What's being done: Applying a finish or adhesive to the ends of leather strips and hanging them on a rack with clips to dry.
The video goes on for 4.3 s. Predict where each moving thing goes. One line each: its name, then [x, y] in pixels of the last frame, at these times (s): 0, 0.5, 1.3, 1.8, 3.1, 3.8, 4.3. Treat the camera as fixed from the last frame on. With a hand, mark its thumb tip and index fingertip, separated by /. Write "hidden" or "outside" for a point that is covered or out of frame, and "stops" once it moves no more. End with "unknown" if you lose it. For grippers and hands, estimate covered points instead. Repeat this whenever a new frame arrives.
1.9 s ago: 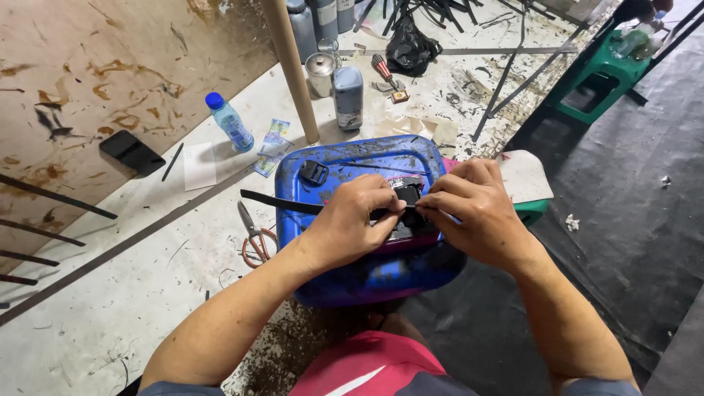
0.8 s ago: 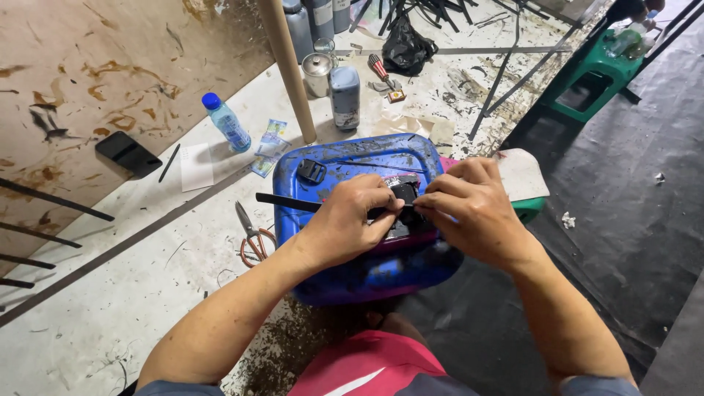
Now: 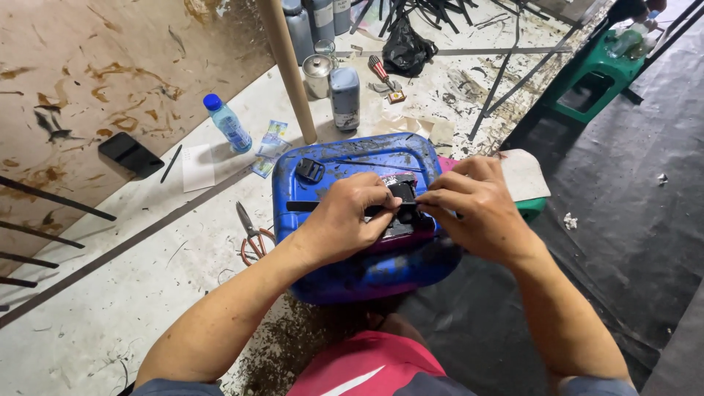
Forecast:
wide black leather strip: [409, 205] [409, 205] [419, 202] [431, 201] [445, 194] [448, 192] [470, 202]
left hand: [392, 212]/[392, 213] [391, 212]/[392, 213] [395, 209]/[394, 211] [404, 204]/[408, 213] [414, 198]/[430, 175] [416, 200]/[432, 173] [401, 271]/[379, 155]
right hand: [421, 204]/[423, 203] [423, 205]/[427, 205] [434, 200]/[438, 198] [445, 197]/[450, 196] [468, 175]/[489, 195] [470, 183]/[486, 203] [482, 206]/[492, 209]

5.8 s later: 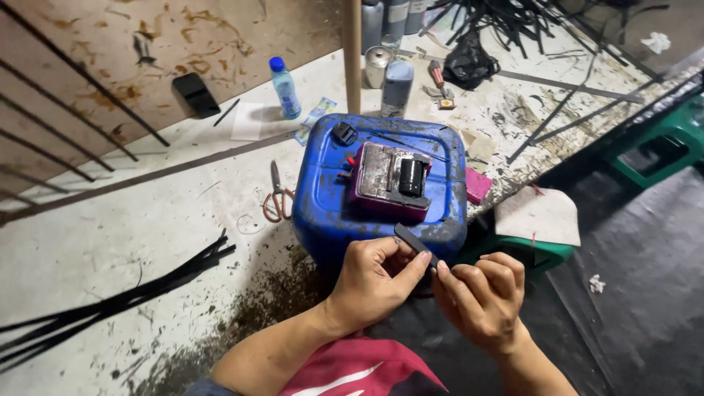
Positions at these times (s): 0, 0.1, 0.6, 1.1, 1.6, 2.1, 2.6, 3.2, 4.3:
wide black leather strip: [420, 246] [417, 258] [384, 374] outside outside outside outside outside outside
left hand: [430, 256]/[418, 272] [425, 269]/[414, 288] [387, 393]/outside outside outside outside outside outside outside
right hand: [435, 270]/[439, 269] [432, 283]/[437, 285] outside outside outside outside outside outside outside

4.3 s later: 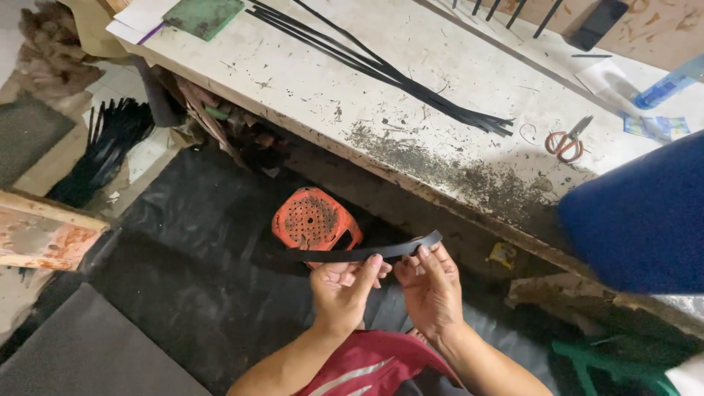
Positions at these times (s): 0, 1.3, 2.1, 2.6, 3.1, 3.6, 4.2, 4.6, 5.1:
wide black leather strip: [383, 252] [338, 256] [344, 253] [350, 250] [359, 239] [376, 230] [292, 251] [252, 207] [209, 131]
left hand: [378, 259]/[385, 264] [317, 271]/[326, 293] [325, 270]/[325, 295] [322, 270]/[331, 289] [301, 276]/[312, 300] [274, 284]/[281, 311] [263, 275]/[271, 290] [231, 226]/[232, 240] [190, 148]/[192, 176]
right hand: [422, 250]/[420, 251] [380, 244]/[385, 250] [373, 246]/[374, 251] [388, 239]/[392, 245] [416, 217]/[419, 221] [475, 193]/[484, 195] [359, 228]/[370, 227] [307, 182]/[315, 172] [256, 105]/[263, 105]

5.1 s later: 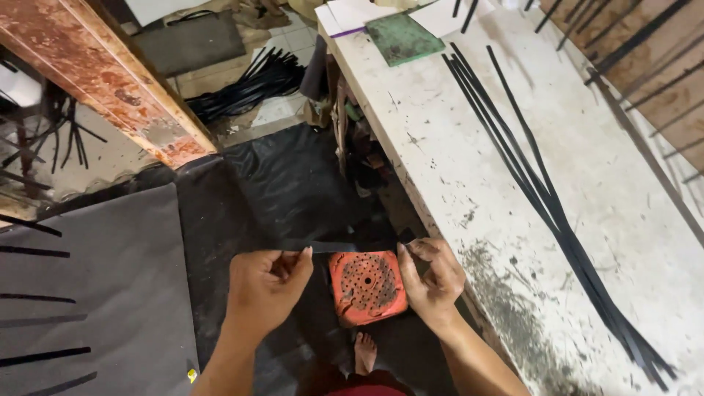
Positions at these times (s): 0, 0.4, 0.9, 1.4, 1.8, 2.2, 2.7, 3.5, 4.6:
wide black leather strip: [339, 246] [333, 194] [354, 156] [401, 43] outside hidden hidden hidden hidden
left hand: [310, 254]/[293, 286] [289, 195]/[285, 219] [305, 158]/[303, 177] [326, 87]/[324, 85] outside outside outside unknown
right hand: [403, 246]/[411, 252] [400, 188]/[410, 193] [417, 143]/[425, 149] outside unknown

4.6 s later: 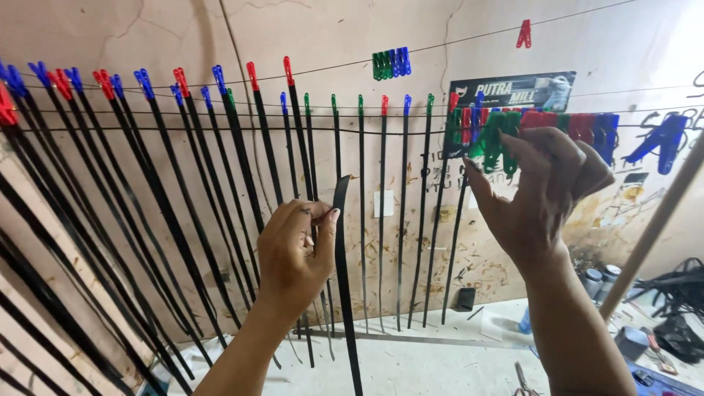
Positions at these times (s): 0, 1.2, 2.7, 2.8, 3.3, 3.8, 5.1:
wide black leather strip: [345, 303] [336, 292] [267, 310] [250, 320] [127, 378] [32, 376] outside
green plastic clothespin: hidden [342, 126] [235, 133] [204, 135] [19, 140] outside outside
left hand: [333, 213]/[331, 213] [332, 200]/[324, 193] [258, 273]/[250, 233] [239, 281]/[243, 249] [103, 337]/[123, 300] [3, 349]/[56, 336] outside
right hand: [464, 158]/[505, 140] [351, 122]/[347, 95] [229, 116]/[238, 105] [192, 114]/[205, 111] [2, 95]/[66, 134] outside outside

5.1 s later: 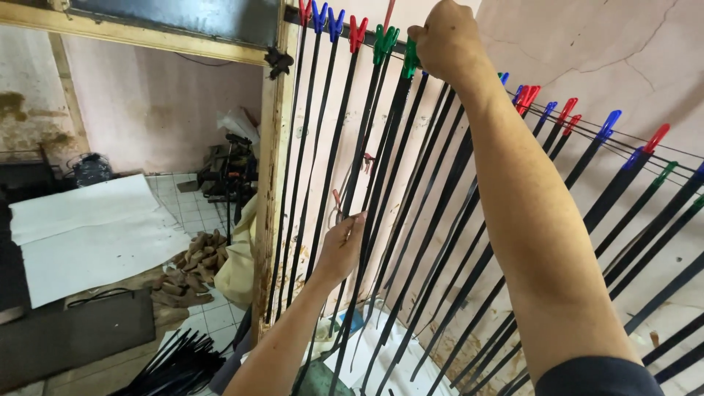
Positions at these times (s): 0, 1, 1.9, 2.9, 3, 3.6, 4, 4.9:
wide black leather strip: [365, 236] [296, 259] stops
green plastic clothespin: [410, 57] [464, 60] hidden hidden hidden hidden hidden hidden
left hand: [362, 219]/[375, 222] [452, 293]/[454, 262] outside outside outside outside outside outside
right hand: [410, 28]/[427, 53] outside outside outside outside outside outside outside

